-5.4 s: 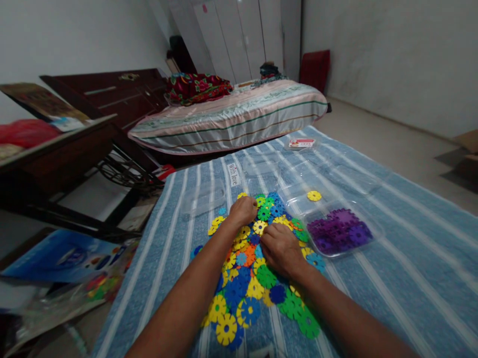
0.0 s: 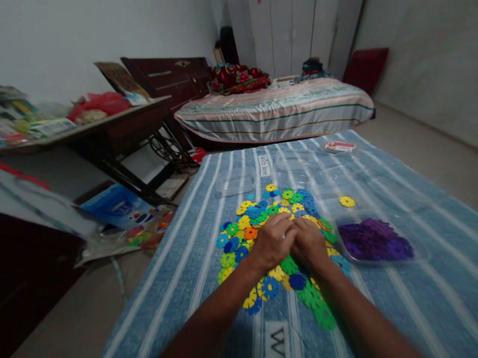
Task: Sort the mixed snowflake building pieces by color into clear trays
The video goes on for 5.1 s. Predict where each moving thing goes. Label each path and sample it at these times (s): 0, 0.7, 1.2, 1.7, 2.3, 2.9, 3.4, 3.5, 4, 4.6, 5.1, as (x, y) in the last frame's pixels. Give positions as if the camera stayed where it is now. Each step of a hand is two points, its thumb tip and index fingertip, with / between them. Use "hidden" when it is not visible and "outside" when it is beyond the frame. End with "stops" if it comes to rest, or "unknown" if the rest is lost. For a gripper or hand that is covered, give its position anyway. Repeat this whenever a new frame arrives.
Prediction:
purple snowflake piece: hidden hidden hidden hidden hidden hidden hidden hidden hidden (294, 243) (379, 230)
left hand: (293, 231)/(297, 231) (244, 232)/(242, 222) stops

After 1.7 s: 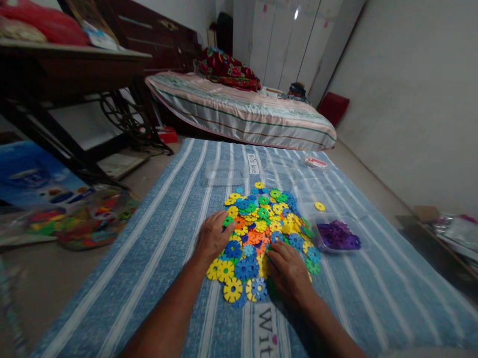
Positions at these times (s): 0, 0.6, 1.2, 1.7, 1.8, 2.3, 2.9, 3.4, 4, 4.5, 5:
purple snowflake piece: hidden hidden hidden hidden hidden hidden (284, 235) (346, 227) hidden hidden hidden
right hand: (271, 261)/(265, 257) (275, 258)/(267, 256) (287, 238)/(290, 238) (287, 236)/(287, 234) (288, 236)/(288, 235) (294, 231)/(291, 235) (291, 231)/(288, 234) (351, 224)/(347, 223) (293, 253)/(292, 245) (283, 248)/(279, 241) (280, 242)/(278, 236)

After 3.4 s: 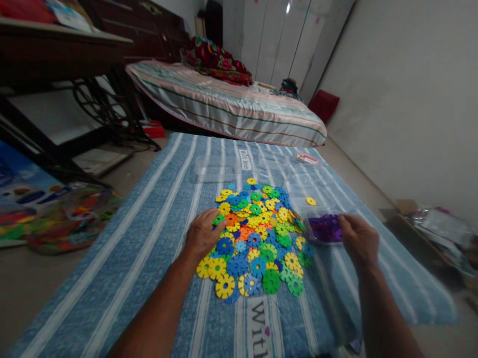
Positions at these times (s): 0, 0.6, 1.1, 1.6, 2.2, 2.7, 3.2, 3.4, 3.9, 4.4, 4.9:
yellow snowflake piece: hidden hidden (290, 212) (290, 212) (283, 212) (283, 214) (306, 201) (306, 201) (306, 201) hidden hidden
yellow snowflake piece: hidden hidden hidden hidden hidden hidden (281, 214) (275, 216) (275, 216) (297, 193) (300, 206)
right hand: (340, 218)/(336, 217) (285, 248)/(284, 240) (275, 243)/(271, 237) (272, 237)/(271, 232) (288, 216)/(286, 217) (291, 214)/(289, 220) (289, 211)/(285, 210) (284, 220)/(278, 215) (282, 220)/(277, 215) (300, 200)/(294, 193) (288, 225)/(284, 225)

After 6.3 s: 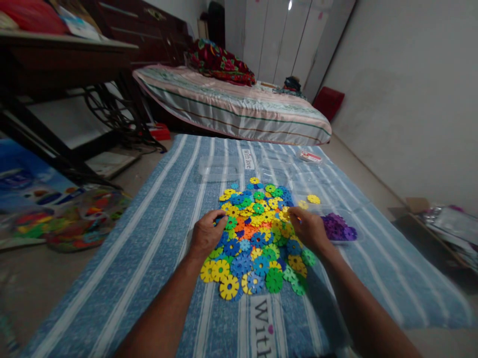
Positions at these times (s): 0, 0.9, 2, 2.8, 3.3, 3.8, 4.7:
yellow snowflake piece: (288, 214) (309, 200) hidden hidden hidden hidden hidden
yellow snowflake piece: hidden hidden hidden (285, 222) (291, 211) (307, 200) hidden
right hand: (294, 214)/(289, 215) (284, 232)/(284, 234) (295, 220)/(292, 221) (290, 233)/(288, 237) (297, 215)/(296, 221) (283, 225)/(280, 223) (258, 247)/(246, 219)

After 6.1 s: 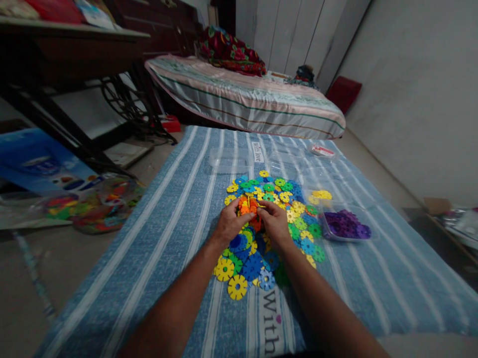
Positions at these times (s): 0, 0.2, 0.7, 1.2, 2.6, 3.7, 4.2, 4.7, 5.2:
yellow snowflake piece: hidden hidden hidden hidden hidden (285, 213) (323, 193) (317, 195) hidden
left hand: (253, 211)/(250, 202) (250, 206)/(251, 203) (236, 205)/(234, 194) (229, 211)/(230, 194) (229, 208)/(234, 199) (232, 207)/(235, 200) stops
right hand: (257, 209)/(256, 204) (258, 212)/(257, 206) (270, 223)/(263, 219) (273, 230)/(264, 226) (303, 240)/(297, 238) (286, 218)/(286, 217) (318, 189)/(316, 187) (273, 241)/(271, 238) (272, 240)/(273, 243)

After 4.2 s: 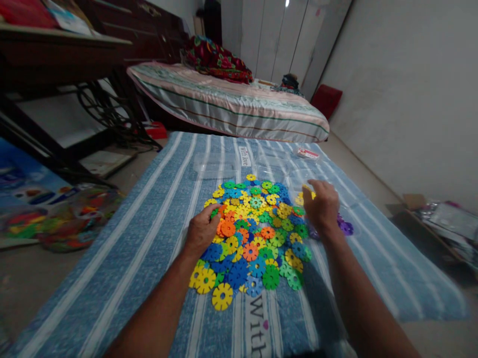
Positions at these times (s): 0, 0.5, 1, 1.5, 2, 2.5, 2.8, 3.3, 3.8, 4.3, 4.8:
yellow snowflake piece: hidden hidden hidden (260, 239) (260, 246) (260, 245) (274, 223) hidden hidden hidden hidden
yellow snowflake piece: hidden hidden hidden hidden hidden hidden (294, 260) (294, 260) (292, 256) (290, 251) (293, 219)
right hand: (302, 191)/(300, 189) (260, 245)/(258, 243) (259, 245)/(260, 248) (261, 243)/(262, 247) (256, 254)/(259, 245) (262, 245)/(263, 247) (279, 218)/(279, 221) (292, 245)/(288, 242) (294, 261)/(290, 260) (296, 256)/(290, 262) (300, 219)/(296, 227)

